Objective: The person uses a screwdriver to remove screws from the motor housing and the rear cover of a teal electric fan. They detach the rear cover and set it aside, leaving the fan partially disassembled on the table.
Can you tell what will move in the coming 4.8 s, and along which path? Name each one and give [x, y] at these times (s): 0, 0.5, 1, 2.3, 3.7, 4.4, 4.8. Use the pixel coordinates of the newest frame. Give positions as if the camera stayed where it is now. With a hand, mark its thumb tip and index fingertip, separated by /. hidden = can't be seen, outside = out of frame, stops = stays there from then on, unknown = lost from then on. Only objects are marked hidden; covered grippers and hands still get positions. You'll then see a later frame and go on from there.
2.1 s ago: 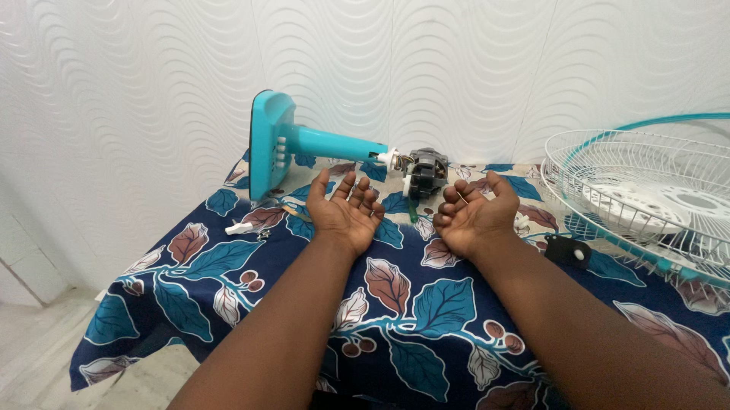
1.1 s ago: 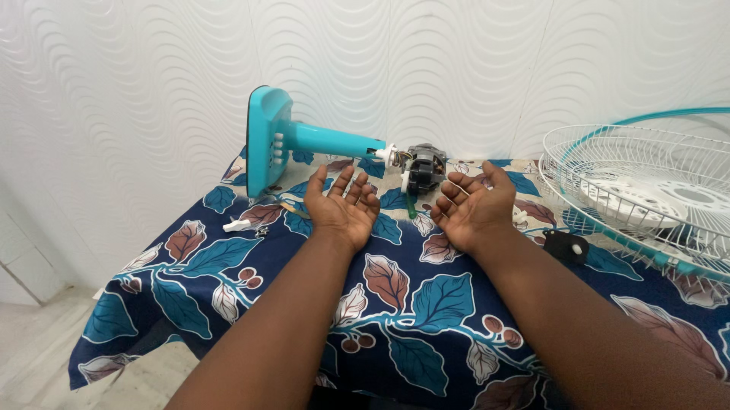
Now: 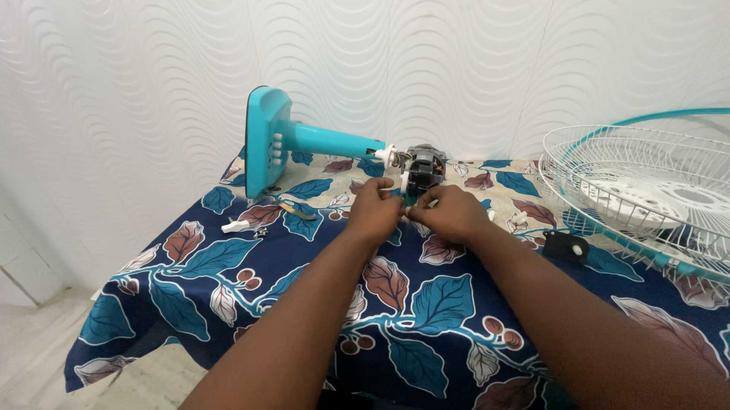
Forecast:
green screwdriver: [408, 206] [412, 212] [441, 195] [454, 185] [455, 231] [465, 209] [455, 209]
left hand: [401, 200]/[393, 182] [400, 202]/[395, 185] [399, 209]/[390, 187] [414, 193]/[416, 185] [421, 203]/[400, 172] [402, 191]/[395, 176] [406, 189]/[407, 170]
right hand: [408, 215]/[423, 216] [416, 219]/[423, 215] [457, 176]/[452, 175] [435, 181]/[447, 181] [426, 201]/[417, 190] [451, 176]/[450, 177] [425, 192]/[431, 196]

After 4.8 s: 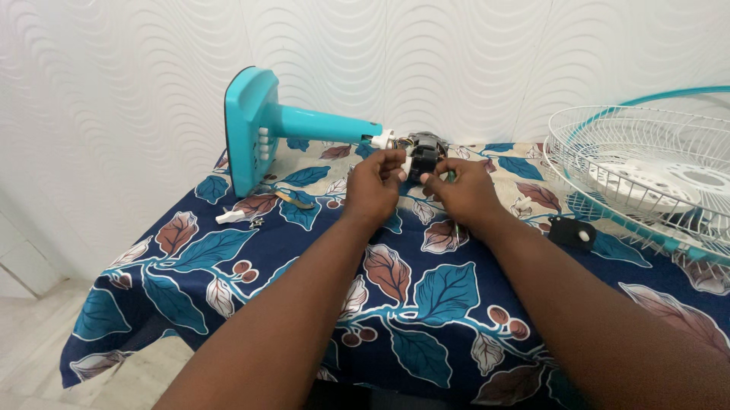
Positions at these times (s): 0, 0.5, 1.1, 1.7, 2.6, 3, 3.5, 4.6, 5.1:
teal fan stand with attached motor: [314, 123] [312, 126] [313, 126] [319, 126] [316, 126] [307, 98] [310, 77] [302, 99] [298, 138]
green screwdriver: [453, 196] [449, 196] [449, 197] [452, 197] [455, 197] [468, 187] [476, 193] [465, 174] [464, 175]
left hand: [403, 175]/[404, 156] [385, 177]/[385, 166] [306, 206]/[290, 197] [318, 127]/[313, 113] [348, 117]/[352, 138] [361, 99]/[355, 106] [357, 63]/[348, 89] [338, 88]/[343, 91] [340, 134]/[332, 134]
right hand: [422, 178]/[428, 183] [419, 177]/[428, 182] [419, 177]/[425, 181] [420, 172]/[426, 177] [421, 177]/[428, 168] [442, 140]/[443, 134] [452, 139]/[452, 157] [435, 165]/[457, 175] [436, 169]/[460, 173]

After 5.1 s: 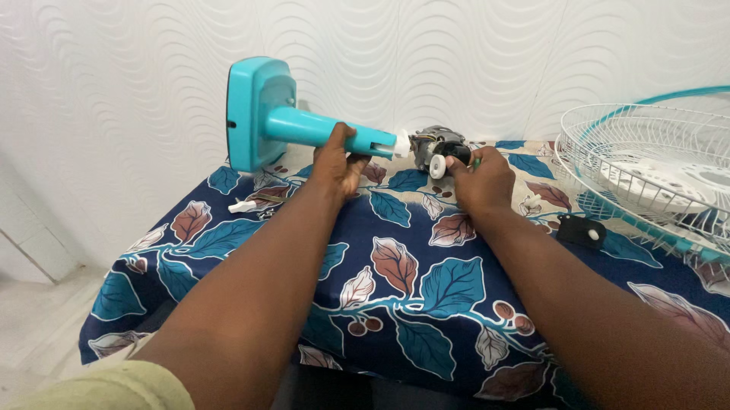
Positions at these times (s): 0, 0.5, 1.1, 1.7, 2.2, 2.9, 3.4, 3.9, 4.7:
green screwdriver: [476, 167] [484, 160] [437, 144] [422, 136] [427, 139] [430, 141] [423, 140] stops
left hand: [353, 125]/[345, 125] [364, 138]/[356, 140] [371, 146]/[369, 144] [373, 150]/[373, 142] [374, 150]/[373, 145] [372, 141]/[376, 144] [372, 135]/[372, 139] [368, 126]/[376, 153] [375, 142]/[377, 146]
right hand: [447, 161]/[471, 165] [468, 150]/[466, 165] [442, 125]/[436, 141] [412, 127]/[419, 136] [418, 142]/[423, 133] [419, 132]/[436, 138] [419, 131]/[436, 142] [415, 137]/[432, 144] [419, 148]/[427, 140]

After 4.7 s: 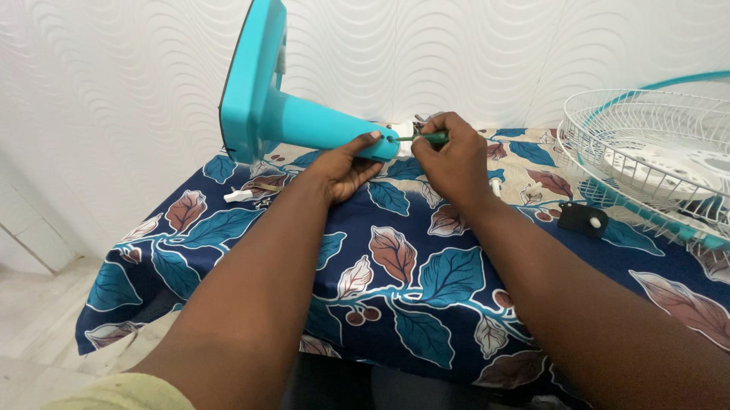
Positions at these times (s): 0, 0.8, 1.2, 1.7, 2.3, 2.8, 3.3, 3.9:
right hand: [420, 141]/[427, 132] [414, 130]/[428, 133] [409, 133]/[422, 134] [411, 125]/[427, 134] [407, 133]/[420, 130] [409, 126]/[425, 128] [415, 118]/[428, 140] [417, 118]/[428, 130]

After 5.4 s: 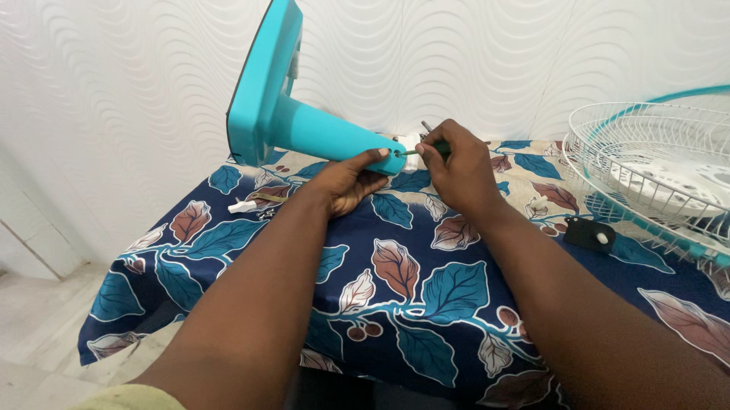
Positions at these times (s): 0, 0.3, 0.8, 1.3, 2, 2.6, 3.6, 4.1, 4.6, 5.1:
green screwdriver: [429, 149] [428, 150] [427, 150] [423, 151] [426, 138] [424, 134] [423, 135] [423, 136] [424, 131] [423, 138]
right hand: [419, 145]/[428, 145] [422, 145]/[429, 145] [420, 147]/[426, 146] [415, 151]/[420, 146] [419, 140]/[430, 115] [426, 134]/[432, 109] [421, 131]/[432, 105] [423, 128]/[431, 104] [432, 128]/[440, 99] [419, 132]/[428, 110]

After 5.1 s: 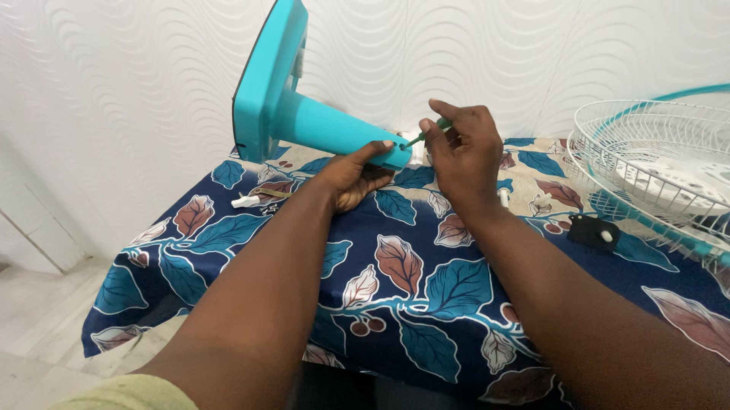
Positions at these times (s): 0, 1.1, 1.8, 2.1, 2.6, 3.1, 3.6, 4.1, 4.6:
green screwdriver: [428, 132] [429, 126] [427, 126] [427, 126] [429, 131] [427, 134] [431, 132] [428, 137] [419, 166]
right hand: [424, 125]/[432, 103] [428, 118]/[438, 96] [424, 123]/[436, 93] [427, 121]/[439, 91] [424, 123]/[437, 96] [417, 130]/[419, 126] [422, 124]/[426, 125] [414, 132]/[420, 139] [402, 169]/[401, 167]

